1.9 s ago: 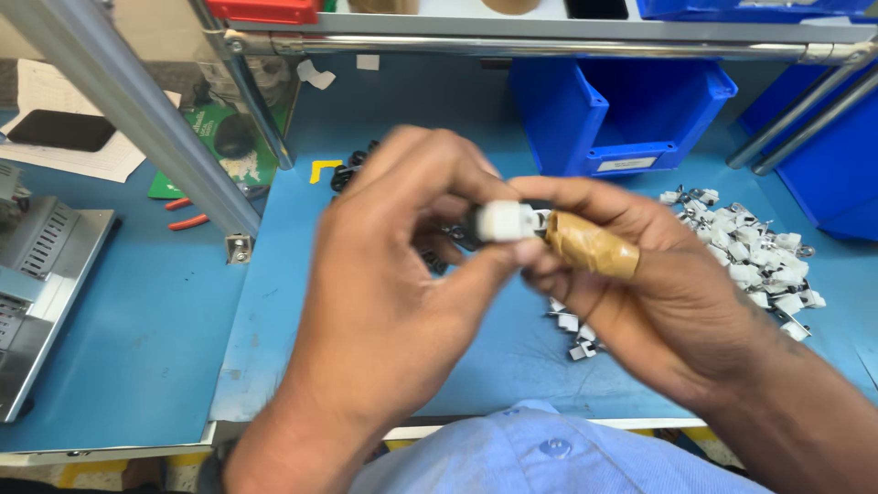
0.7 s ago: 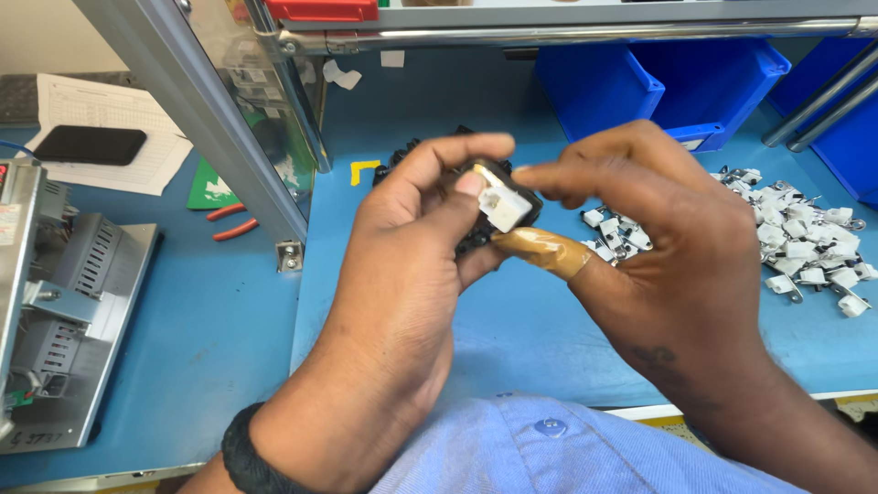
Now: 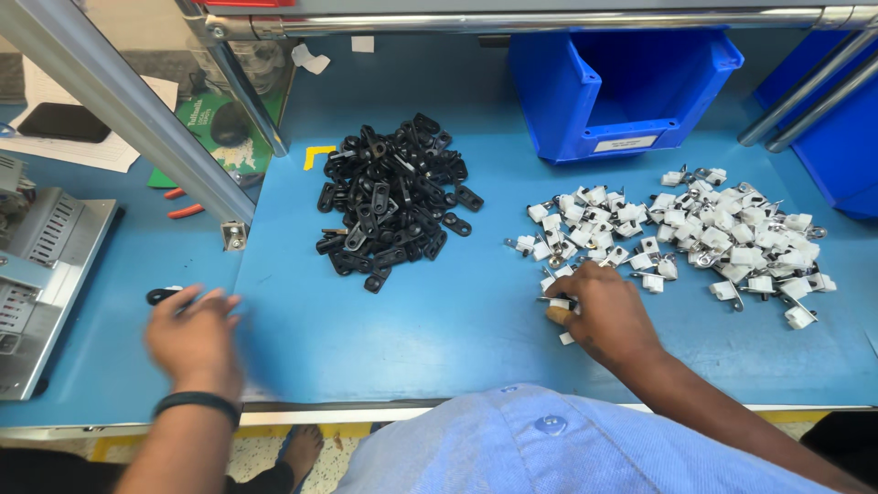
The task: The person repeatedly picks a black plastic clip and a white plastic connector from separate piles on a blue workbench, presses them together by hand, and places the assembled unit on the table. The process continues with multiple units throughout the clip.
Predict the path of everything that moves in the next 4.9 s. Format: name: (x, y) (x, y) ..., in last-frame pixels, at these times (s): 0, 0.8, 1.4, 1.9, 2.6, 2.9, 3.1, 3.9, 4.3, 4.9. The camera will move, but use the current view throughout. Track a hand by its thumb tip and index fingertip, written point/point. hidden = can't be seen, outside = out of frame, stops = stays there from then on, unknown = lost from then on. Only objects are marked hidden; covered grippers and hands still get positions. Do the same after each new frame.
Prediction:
black plastic clip: (162, 295) (164, 317) (164, 317) (164, 317) (164, 317) (164, 317) hidden hidden hidden hidden
black plastic clip: hidden (467, 268) (536, 237) (543, 235) (652, 141) (636, 128) (656, 137) (672, 142) (703, 178) (766, 197)
white plastic connector: (558, 305) (646, 282) (624, 207) (613, 231) (698, 137) (657, 129) (654, 161) (771, 134) (867, 156) (864, 232)
left hand: (218, 297)/(199, 288) (477, 252)/(466, 265) (549, 233)/(535, 202) (573, 216)/(569, 187) (664, 207)/(663, 112) (640, 185)/(653, 86) (651, 213)/(667, 128) (752, 177)/(690, 131) (835, 199)/(786, 146) (766, 181)/(758, 203)
right hand: (553, 311)/(554, 292) (579, 269)/(574, 264) (576, 215)/(560, 185) (592, 247)/(589, 202) (716, 161)/(720, 108) (684, 179)/(692, 144) (697, 160)/(670, 166) (756, 192)/(696, 163) (855, 220)/(748, 160) (818, 208)/(778, 205)

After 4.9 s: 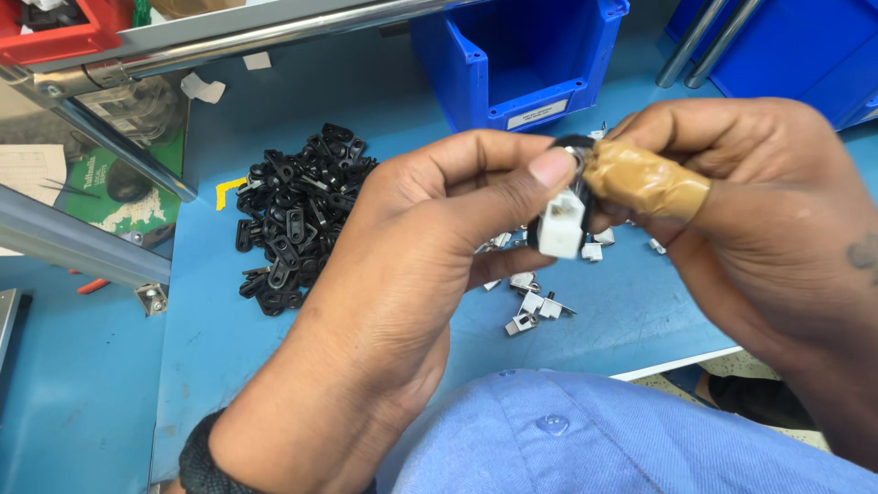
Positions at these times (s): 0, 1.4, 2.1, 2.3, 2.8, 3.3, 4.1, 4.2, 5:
black plastic clip: (576, 172) (78, 346) (78, 346) (78, 346) (78, 346) (78, 346) (78, 346) (78, 346) hidden
white plastic connector: (561, 226) (91, 351) (91, 351) (91, 351) (91, 351) (91, 351) (91, 351) (91, 351) hidden
black plastic clip: hidden hidden (301, 300) (367, 289) (454, 248) (476, 218) (462, 149) (456, 148) (450, 145)
white plastic connector: hidden (519, 310) (498, 274) (475, 272) (473, 224) (520, 173) (496, 146) (484, 154) (486, 135)
left hand: (551, 162)/(568, 179) (117, 367)/(86, 372) (308, 305)/(303, 293) (381, 292)/(366, 282) (444, 227)/(446, 207) (475, 232)/(485, 181) (491, 213)/(451, 106) (475, 212)/(445, 110) (499, 183)/(440, 139)
right hand: (628, 172)/(601, 173) (524, 325)/(512, 302) (489, 300)/(488, 271) (461, 293)/(453, 272) (475, 244)/(466, 203) (535, 193)/(508, 172) (507, 160)/(503, 117) (508, 179)/(501, 153) (557, 165)/(512, 148)

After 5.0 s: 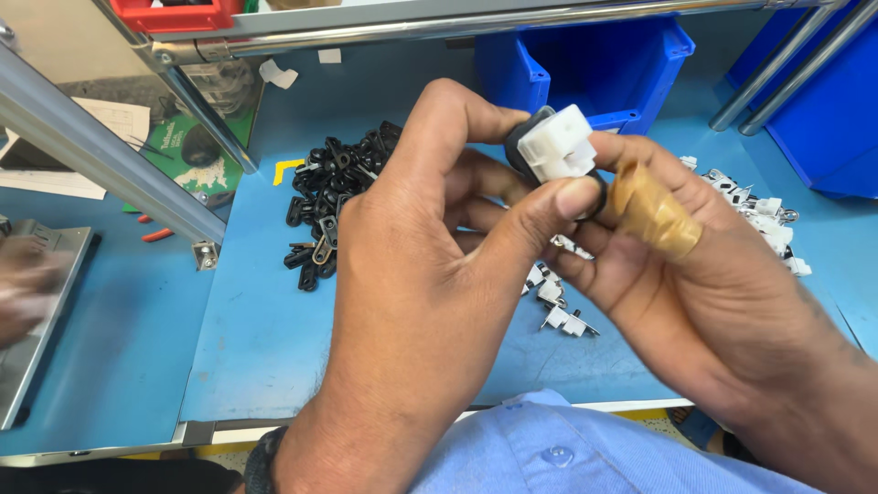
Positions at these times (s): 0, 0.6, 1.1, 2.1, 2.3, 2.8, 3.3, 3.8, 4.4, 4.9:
black plastic clip: (524, 148) (712, 191) (833, 168) (390, 257) (204, 303) (147, 315) stops
white plastic connector: (558, 144) (753, 181) (814, 255) (397, 237) (241, 288) (155, 307) stops
black plastic clip: hidden hidden hidden hidden hidden hidden (370, 239) (545, 266) (562, 199) (569, 166)
white plastic connector: hidden hidden hidden hidden hidden (574, 317) (608, 280) (572, 246) (606, 194) (600, 176)
left hand: (579, 187)/(526, 139) outside/(814, 161) outside (358, 261)/(374, 255) (223, 300)/(218, 293) (319, 276)/(315, 257) (385, 245)/(380, 230) (556, 248)/(556, 236) (566, 228)/(568, 174) (585, 209)/(588, 136)
right hand: (633, 179)/(584, 160) (869, 210)/(732, 161) (873, 171)/(822, 172) (424, 248)/(414, 207) (514, 238)/(518, 222) (558, 332)/(572, 306) (611, 296)/(602, 275) (570, 263)/(573, 239) (629, 230)/(608, 217) (620, 196)/(623, 153)

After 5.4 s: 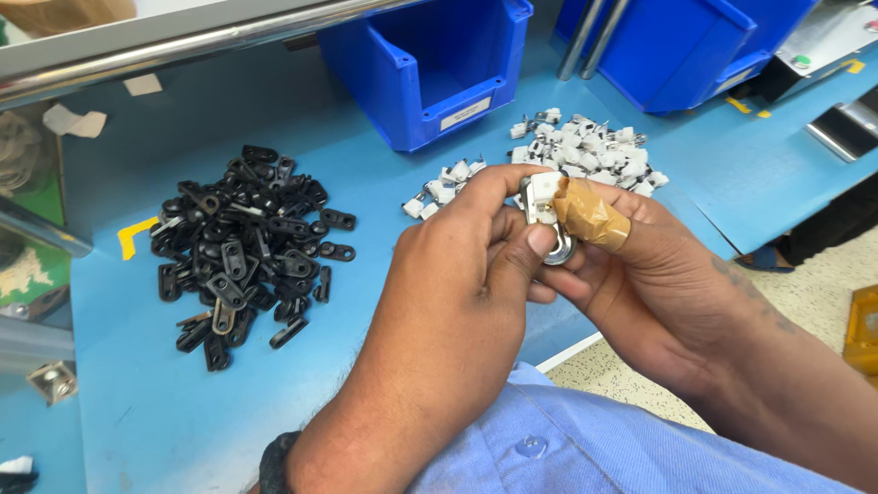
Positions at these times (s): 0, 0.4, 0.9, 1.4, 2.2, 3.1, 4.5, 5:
black plastic clip: (525, 196) (498, 180) (556, 135) (597, 140) (513, 137) (22, 469) outside outside
white plastic connector: (545, 196) (511, 185) (566, 126) (603, 135) (525, 196) (56, 433) (36, 479) (36, 479)
black plastic clip: hidden hidden hidden hidden hidden hidden (342, 314) (415, 314)
white plastic connector: hidden hidden hidden hidden hidden hidden (492, 293) (427, 295)
left hand: (543, 228)/(560, 184) (538, 207)/(530, 171) (675, 110)/(650, 65) (727, 90)/(701, 86) (584, 124)/(569, 111) (54, 456)/(17, 459) (354, 321)/(341, 308) (425, 315)/(403, 299)
right hand: (578, 199)/(535, 205) (555, 204)/(538, 212) (663, 132)/(618, 127) (724, 74)/(658, 75) (607, 146)/(580, 145) (442, 303)/(436, 287) (505, 308)/(485, 289) (437, 311)/(426, 298)

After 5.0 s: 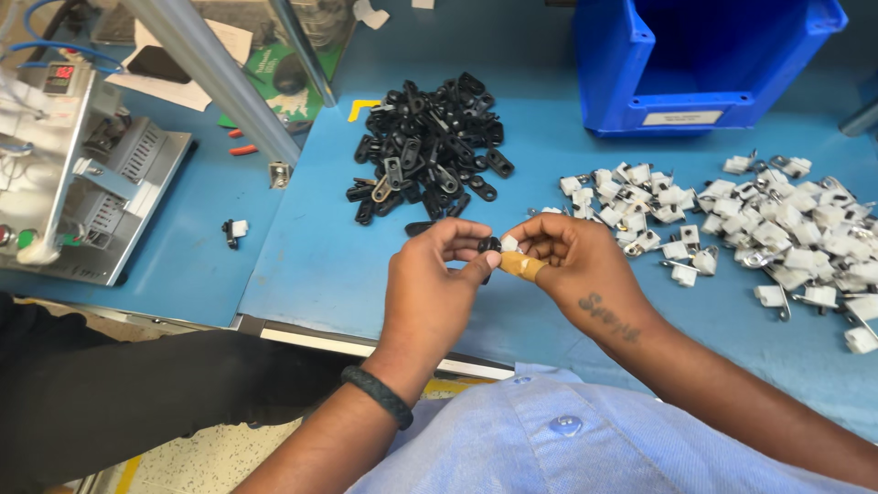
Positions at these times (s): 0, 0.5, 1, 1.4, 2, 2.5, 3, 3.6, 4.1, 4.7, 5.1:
black plastic clip: (488, 251) (411, 238) (337, 143) (257, 178) (147, 139) (267, 152) (424, 173) (453, 190) (357, 180) (197, 98) (303, 194)
white plastic connector: (509, 244) (460, 226) (405, 123) (343, 157) (274, 129) (359, 145) (473, 173) (488, 254) (410, 236) (307, 140) (365, 190)
left hand: (495, 256)/(487, 235) (431, 251)/(433, 221) (355, 163)/(350, 121) (304, 200)/(282, 133) (210, 165)/(208, 117) (308, 168)/(270, 115) (492, 180)/(466, 151) (465, 209)/(451, 205) (345, 183)/(377, 175) (196, 103)/(234, 91) (327, 202)/(346, 200)
right hand: (508, 261)/(507, 247) (460, 248)/(450, 230) (410, 144)/(398, 126) (338, 168)/(337, 168) (257, 135)/(258, 154) (392, 167)/(382, 155) (520, 181)/(477, 176) (528, 182)/(494, 151) (432, 182)/(426, 183) (280, 155)/(294, 123) (347, 212)/(333, 168)

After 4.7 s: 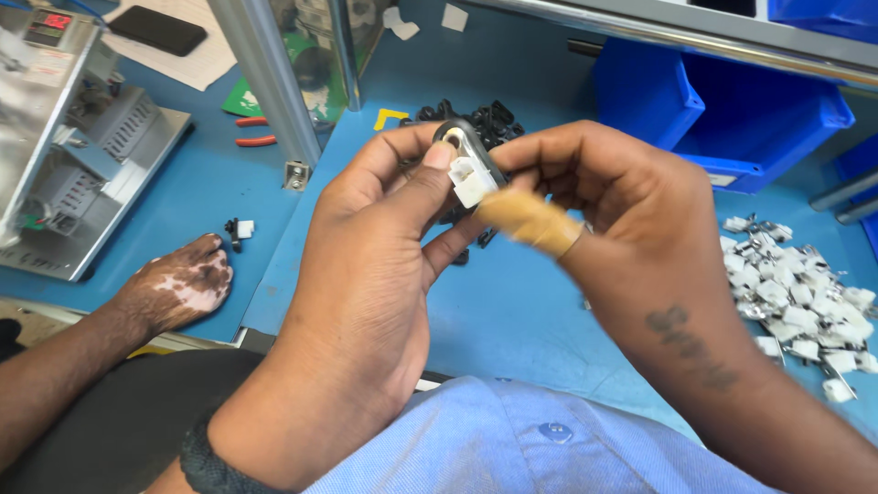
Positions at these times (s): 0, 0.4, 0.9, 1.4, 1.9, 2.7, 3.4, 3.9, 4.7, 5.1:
black plastic clip: (471, 145) (480, 243) (302, 218) (312, 207) stops
white plastic connector: (471, 180) (496, 233) (388, 224) (307, 217) stops
black plastic clip: hidden hidden (470, 261) (479, 268) (607, 292) (560, 299) (524, 268) (583, 225) (740, 286) (749, 293)
white plastic connector: hidden hidden (638, 314) (643, 335) (653, 290) hidden hidden hidden hidden hidden
left hand: (441, 145)/(464, 134) (458, 240)/(471, 239) (307, 239)/(293, 227) (489, 280)/(494, 265) (648, 293)/(634, 277) (588, 283)/(575, 267) (538, 246)/(535, 234) (604, 210)/(600, 187) (794, 279)/(770, 255) (802, 283)/(786, 261)
right hand: (500, 205)/(505, 170) (510, 259)/(501, 213) (634, 323)/(647, 311) (646, 356)/(654, 343) (661, 317)/(651, 297) (792, 208)/(781, 174) (806, 138)/(796, 105) (846, 165)/(838, 133) outside outside

